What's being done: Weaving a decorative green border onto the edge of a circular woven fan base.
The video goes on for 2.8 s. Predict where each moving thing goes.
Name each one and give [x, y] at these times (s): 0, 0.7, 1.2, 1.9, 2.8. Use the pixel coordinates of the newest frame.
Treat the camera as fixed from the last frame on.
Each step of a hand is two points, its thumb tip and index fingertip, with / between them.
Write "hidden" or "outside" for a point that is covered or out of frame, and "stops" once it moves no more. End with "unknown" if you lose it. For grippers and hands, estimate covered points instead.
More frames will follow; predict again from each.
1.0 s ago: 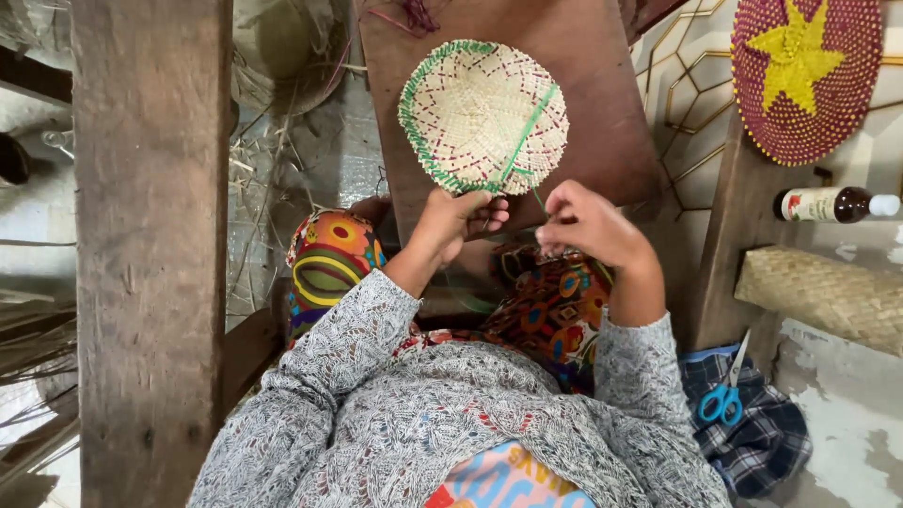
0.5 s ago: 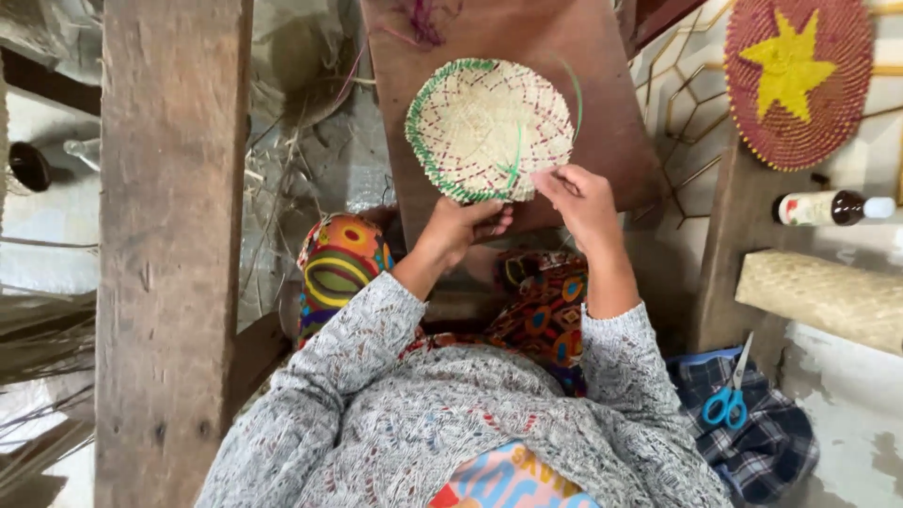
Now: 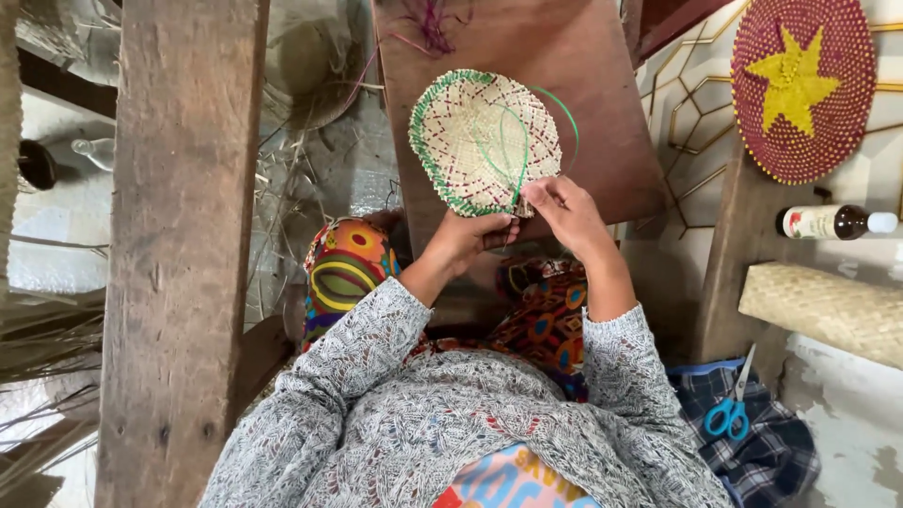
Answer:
green weaving strip: [523, 162] [523, 183] [522, 183] [517, 169] [508, 180]
left hand: [512, 218]/[503, 206] [510, 222]/[503, 207] [506, 210]/[506, 209] [500, 206]/[504, 206] [501, 194]/[512, 199]
right hand: [522, 188]/[525, 191] [494, 250]/[493, 261] [473, 290]/[473, 301] [494, 249]/[480, 246] [469, 265]/[464, 261]

